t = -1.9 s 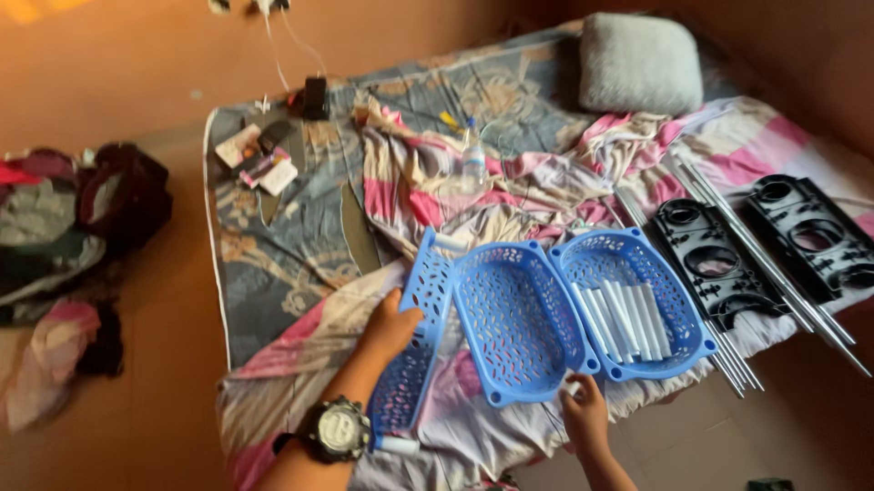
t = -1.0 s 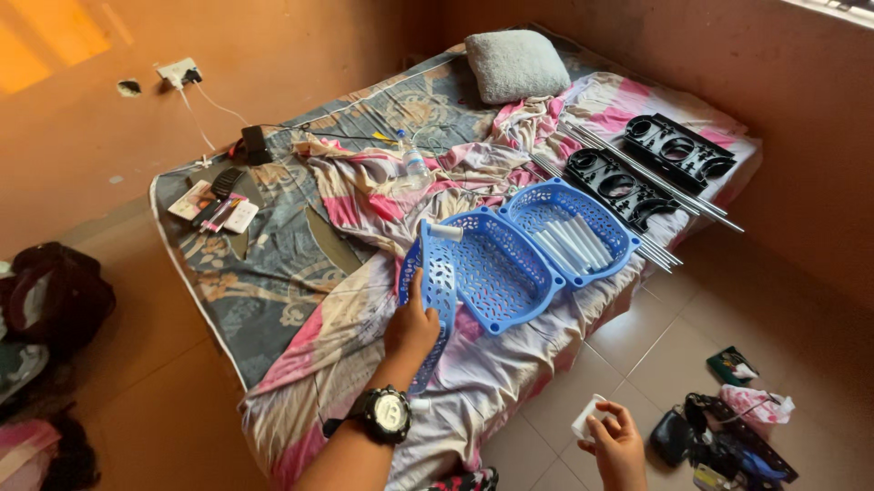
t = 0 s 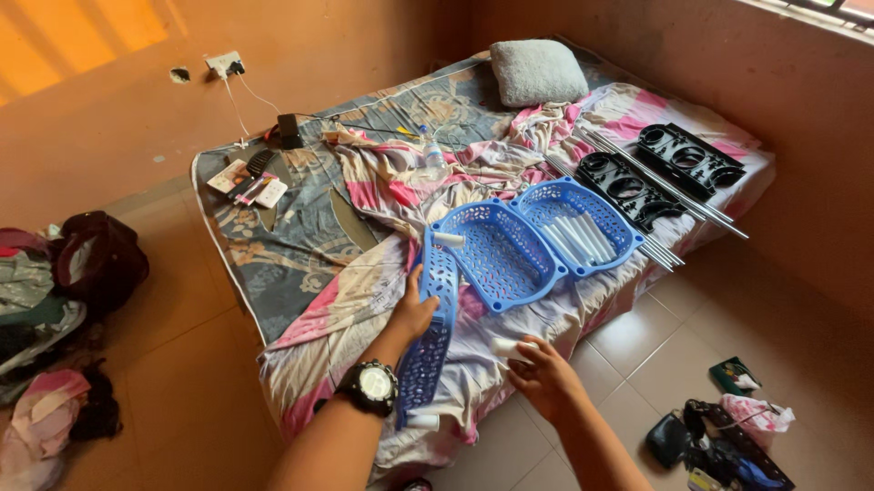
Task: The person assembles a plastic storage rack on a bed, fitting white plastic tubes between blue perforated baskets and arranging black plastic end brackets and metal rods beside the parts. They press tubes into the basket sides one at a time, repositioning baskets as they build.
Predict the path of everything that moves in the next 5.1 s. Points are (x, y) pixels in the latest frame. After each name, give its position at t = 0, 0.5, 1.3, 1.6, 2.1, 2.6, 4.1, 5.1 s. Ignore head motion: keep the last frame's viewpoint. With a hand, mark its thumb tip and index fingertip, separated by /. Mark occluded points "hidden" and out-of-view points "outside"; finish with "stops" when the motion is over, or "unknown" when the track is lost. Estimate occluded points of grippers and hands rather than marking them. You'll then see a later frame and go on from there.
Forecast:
blue perforated basket: (429, 327) (412, 303) (414, 300) (418, 296) (413, 292) (418, 293) (415, 292) (428, 185)
short white plastic foot: (511, 349) (447, 282) (436, 275) (430, 283) (423, 279) (433, 284) (429, 282) (520, 213)
left hand: (440, 293)/(419, 254) (430, 245)/(414, 222) (431, 246)/(418, 226) (434, 262)/(429, 242) (419, 256)/(419, 239) (425, 249)/(423, 234) (419, 249)/(415, 235) (416, 267)/(437, 256)
right hand: (525, 346)/(524, 338) (454, 274)/(454, 273) (449, 253)/(447, 272) (446, 273)/(444, 268) (441, 266)/(440, 270) (452, 269)/(446, 277) (449, 263)/(442, 269) (565, 213)/(555, 219)

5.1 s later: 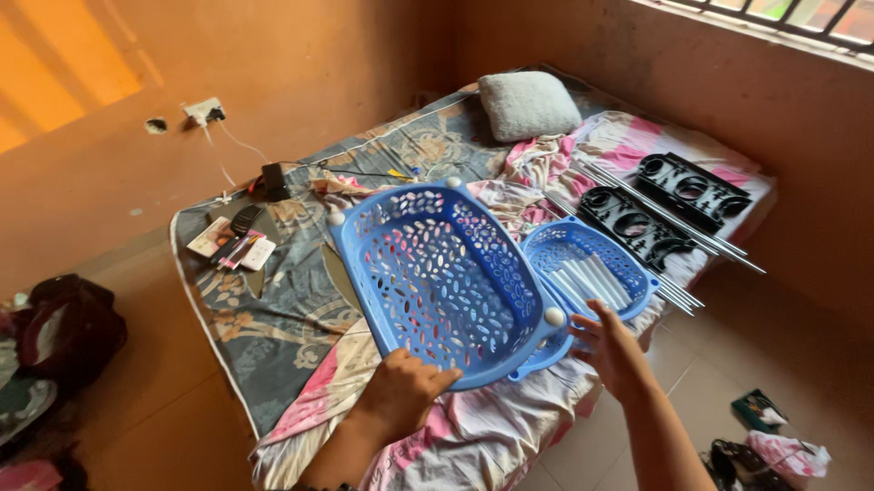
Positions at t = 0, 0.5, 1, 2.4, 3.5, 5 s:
blue perforated basket: (440, 284) (462, 310) (436, 333) (335, 402) (335, 431) (400, 345)
short white plastic foot: (554, 318) (546, 348) (540, 371) (432, 409) (423, 445) hidden
blue perforated basket: (549, 348) (549, 348) (549, 348) (549, 348) (549, 348) (608, 208)
left hand: (432, 390)/(456, 373) (431, 411)/(413, 346) (374, 357)/(375, 342) (289, 454)/(238, 424) (320, 461)/(276, 446) (596, 344)/(588, 344)
right hand: (599, 304)/(582, 302) (548, 350)/(543, 327) (576, 345)/(559, 337) (535, 373)/(524, 370) (561, 451)/(546, 452) (737, 360)/(729, 361)

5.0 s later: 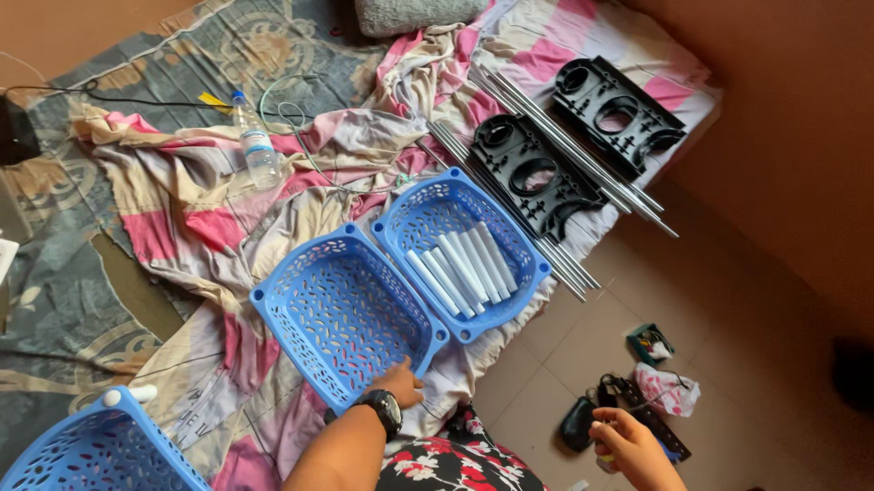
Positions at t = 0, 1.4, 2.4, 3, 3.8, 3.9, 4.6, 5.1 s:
blue perforated basket: (347, 318) (328, 306) (342, 296) (328, 305) (326, 333) stops
long white plastic tube: hidden (451, 247) (479, 242) (516, 255) (403, 304) (404, 297) (474, 268) (517, 260)
left hand: (425, 398)/(422, 387) (309, 279)/(313, 277) (333, 278)/(332, 268) (286, 284)/(268, 273) (284, 317)/(284, 251) (295, 318)/(296, 255) (309, 303)/(309, 255) (305, 282)/(309, 248)
right hand: (593, 420)/(587, 410) (454, 275)/(450, 268) (494, 261)/(485, 230) (493, 272)/(490, 280) (403, 339)/(417, 328) (403, 330)/(417, 324) (466, 285)/(466, 272) (524, 255)/(508, 252)

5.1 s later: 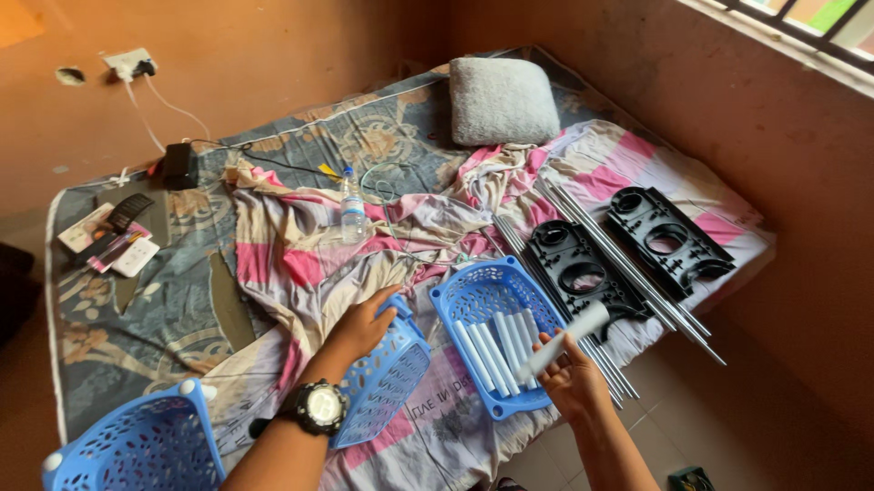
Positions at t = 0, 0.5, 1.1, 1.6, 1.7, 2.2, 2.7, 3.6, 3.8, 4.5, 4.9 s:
blue perforated basket: (381, 374) (394, 371) (378, 369) (411, 363) (403, 363) (353, 347) (342, 344) outside outside (512, 419) (476, 386)
long white plastic tube: (563, 341) (452, 348) (509, 324) (477, 264) (482, 258) (472, 265) (503, 314) (692, 460) (715, 477) (631, 388) (476, 429)
left hand: (390, 317)/(398, 292) (405, 320)/(408, 303) (384, 300)/(385, 285) (351, 272)/(357, 245) (350, 270)/(361, 242) (334, 285)/(317, 236) (249, 275)/(243, 234) (498, 489)/(463, 393) outside/(492, 411) outside/(625, 490) (371, 326)/(370, 290)
right hand: (570, 337)/(556, 333) (461, 375)/(460, 353) (507, 325)/(502, 322) (481, 264)/(483, 257) (478, 259)/(485, 249) (477, 273)/(481, 253) (522, 323)/(509, 318) (674, 487)/(704, 447) outside/(727, 465) (593, 397)/(603, 382) (473, 468)/(484, 455)

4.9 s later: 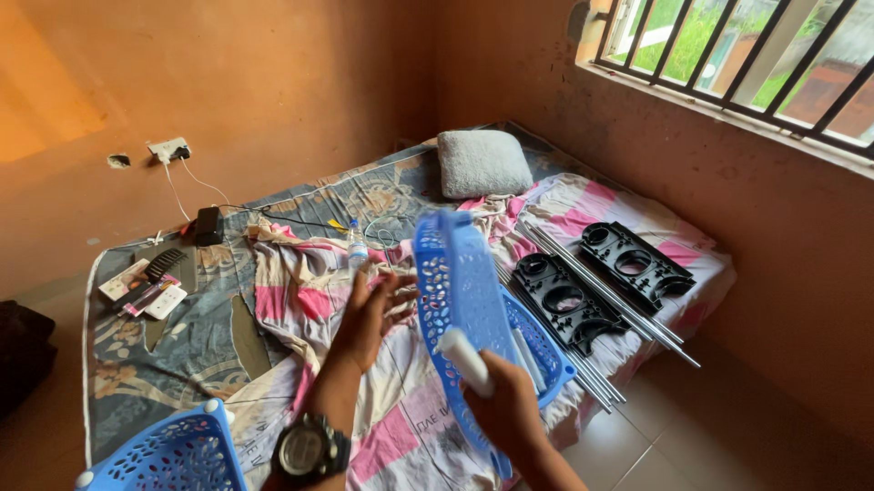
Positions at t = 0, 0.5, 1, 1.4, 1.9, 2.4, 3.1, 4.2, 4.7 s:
blue perforated basket: (464, 327) (421, 353) (422, 334) (424, 335) (467, 319) (498, 343) (464, 381) (415, 304) (477, 303)
long white plastic tube: (467, 363) (575, 333) (513, 304) (517, 310) (559, 324) (488, 372) (581, 354) (520, 319) (494, 315)
left hand: (388, 276)/(385, 261) (378, 279)/(377, 284) (417, 287)/(415, 293) (428, 281)/(426, 289) (508, 375)/(475, 296) (455, 298)/(475, 296) (446, 321)/(449, 318) (455, 353)/(428, 283) (435, 382)/(421, 285)
right hand: (466, 390)/(473, 377) (584, 317)/(567, 325) (499, 296)/(500, 292) (509, 307)/(509, 298) (534, 321)/(534, 305) (489, 392)/(495, 382) (587, 335)/(569, 337) (499, 311)/(498, 296) (463, 340)/(470, 323)

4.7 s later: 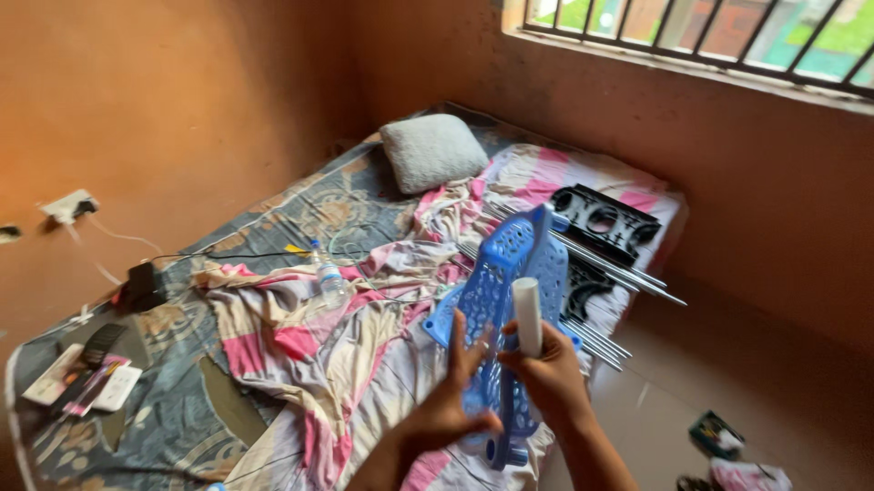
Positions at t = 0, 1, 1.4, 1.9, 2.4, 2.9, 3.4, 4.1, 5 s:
blue perforated basket: (512, 314) (632, 426) (646, 422) (670, 463) (696, 470) outside outside outside outside
long white plastic tube: (529, 321) (746, 384) (771, 375) (766, 427) (828, 465) outside outside outside outside
left hand: (499, 419)/(448, 311) (609, 349)/(613, 329) (640, 359)/(640, 333) (644, 408)/(633, 372) (667, 435)/(657, 401) (611, 476)/(627, 458) outside (495, 475)/(512, 457) (570, 468)/(596, 468)
right hand: (503, 356)/(504, 336) (739, 368)/(716, 361) (751, 364)/(732, 357) (759, 440)/(750, 415) (820, 470)/(796, 448) outside/(726, 476) outside outside outside

